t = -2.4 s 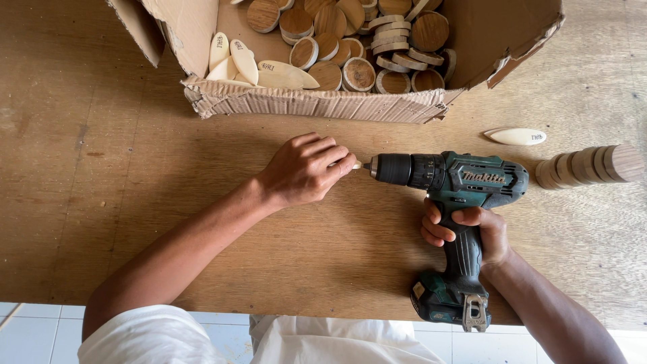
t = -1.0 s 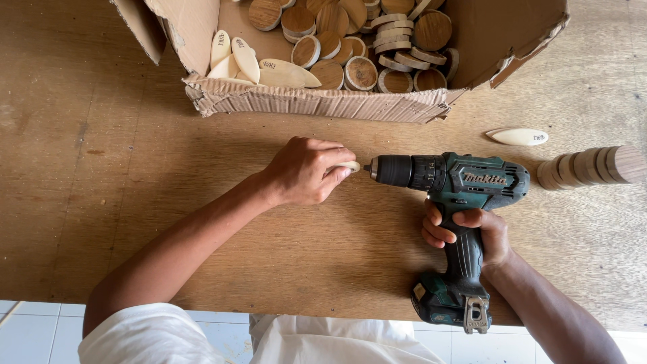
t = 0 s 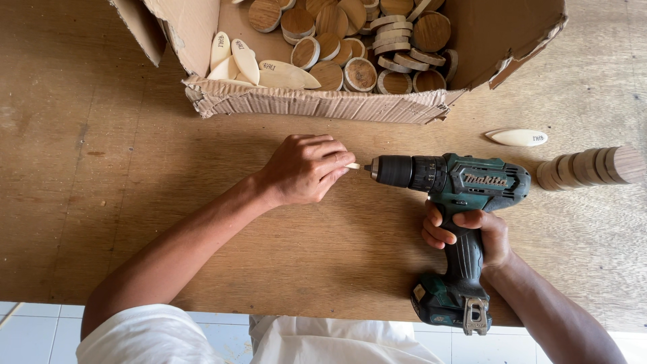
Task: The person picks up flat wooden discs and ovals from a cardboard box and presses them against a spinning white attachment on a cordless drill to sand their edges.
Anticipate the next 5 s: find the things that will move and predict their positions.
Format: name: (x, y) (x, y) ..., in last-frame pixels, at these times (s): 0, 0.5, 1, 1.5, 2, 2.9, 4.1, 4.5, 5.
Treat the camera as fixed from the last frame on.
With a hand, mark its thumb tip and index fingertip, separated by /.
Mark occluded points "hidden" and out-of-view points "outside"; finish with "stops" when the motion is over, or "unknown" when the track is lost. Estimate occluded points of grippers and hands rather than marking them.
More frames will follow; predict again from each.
pale wooden oval with lettering: (338, 164) (341, 163) (336, 164) (336, 166) (337, 168) (355, 172) (561, 128) (531, 139) hidden
left hand: (346, 166)/(347, 166) (349, 162)/(354, 160) (345, 164)/(348, 164) (346, 172)/(349, 171) (345, 173)/(350, 177) (369, 180)/(381, 171) (554, 143)/(548, 146) (539, 146)/(536, 141) (525, 141)/(532, 129)
right hand: (464, 221)/(437, 218) (465, 220)/(437, 217) (464, 222)/(437, 218) (464, 222)/(435, 218) (464, 223)/(434, 216) (469, 213)/(430, 201) (459, 219)/(428, 190) stops

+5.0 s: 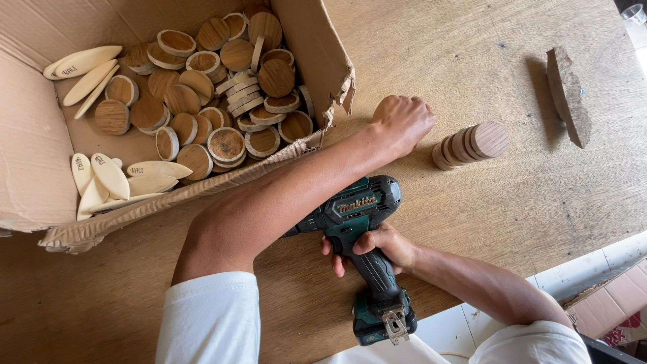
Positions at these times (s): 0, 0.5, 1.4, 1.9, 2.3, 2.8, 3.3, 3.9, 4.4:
green and black Makita cordless drill: (355, 233) (355, 233) (351, 236) (346, 235) (339, 237) (341, 238) (346, 237) (348, 240) (349, 244)
pale wooden oval with lettering: (97, 92) (97, 92) (97, 92) (102, 86) (106, 81) (86, 47) (195, 197) (238, 218) (240, 209)
left hand: (410, 132)/(412, 119) (414, 127)/(411, 125) (408, 158)/(413, 145) (91, 93)/(71, 70) (97, 99)/(86, 75) (76, 71)/(61, 66) (164, 227)/(172, 185) (223, 226)/(221, 221) (230, 220)/(238, 212)
right hand: (355, 249)/(326, 235) (355, 249)/(325, 235) (350, 248)/(321, 242) (346, 250)/(319, 239) (340, 249)/(319, 238) (343, 250)/(321, 242) (354, 251)/(320, 240) (356, 247)/(321, 242) (359, 249)/(325, 244)

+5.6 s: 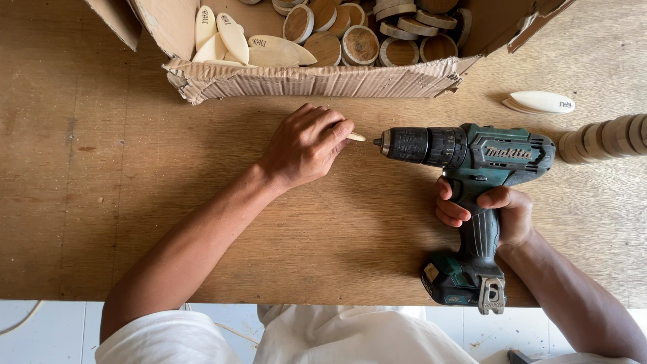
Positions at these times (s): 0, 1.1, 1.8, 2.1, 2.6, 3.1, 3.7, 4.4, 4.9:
left hand: (344, 128)/(349, 128) (345, 125)/(348, 131) (347, 126)/(351, 132) (350, 126)/(355, 133) (355, 127)/(353, 129) (357, 130)/(354, 130) (353, 140)/(349, 135) (358, 147)/(355, 135) (359, 147)/(354, 138)

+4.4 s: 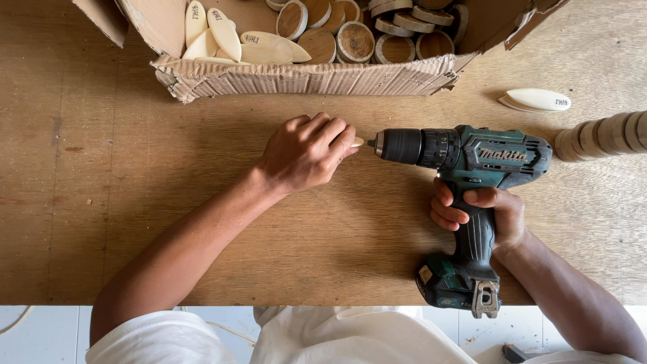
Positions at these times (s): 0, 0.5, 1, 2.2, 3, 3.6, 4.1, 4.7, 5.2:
left hand: (354, 145)/(352, 133) (355, 145)/(351, 136) (360, 144)/(351, 134) (353, 152)/(345, 147) (360, 144)/(355, 130) (358, 145)/(352, 132) (352, 160)/(349, 147) (345, 155)/(350, 142) (351, 154)/(352, 147)

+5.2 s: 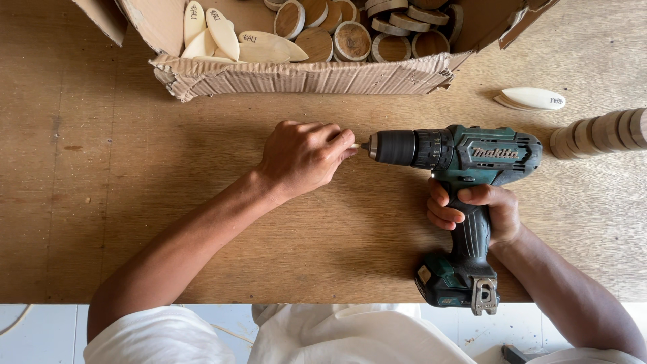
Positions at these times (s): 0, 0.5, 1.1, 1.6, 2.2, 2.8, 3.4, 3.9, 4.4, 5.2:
left hand: (348, 151)/(349, 144) (344, 158)/(348, 145) (344, 168)/(347, 157) (344, 159)/(349, 144) (347, 151)/(348, 142) (346, 145)/(345, 139) (347, 139)/(347, 134) (346, 146)/(341, 139) (353, 152)/(344, 145) (349, 155)/(340, 147)
right hand: (469, 197)/(443, 196) (469, 197)/(442, 197) (466, 197)/(440, 199) (467, 196)/(442, 198) (469, 196)/(443, 197) (478, 193)/(431, 185) (472, 203)/(444, 198) stops

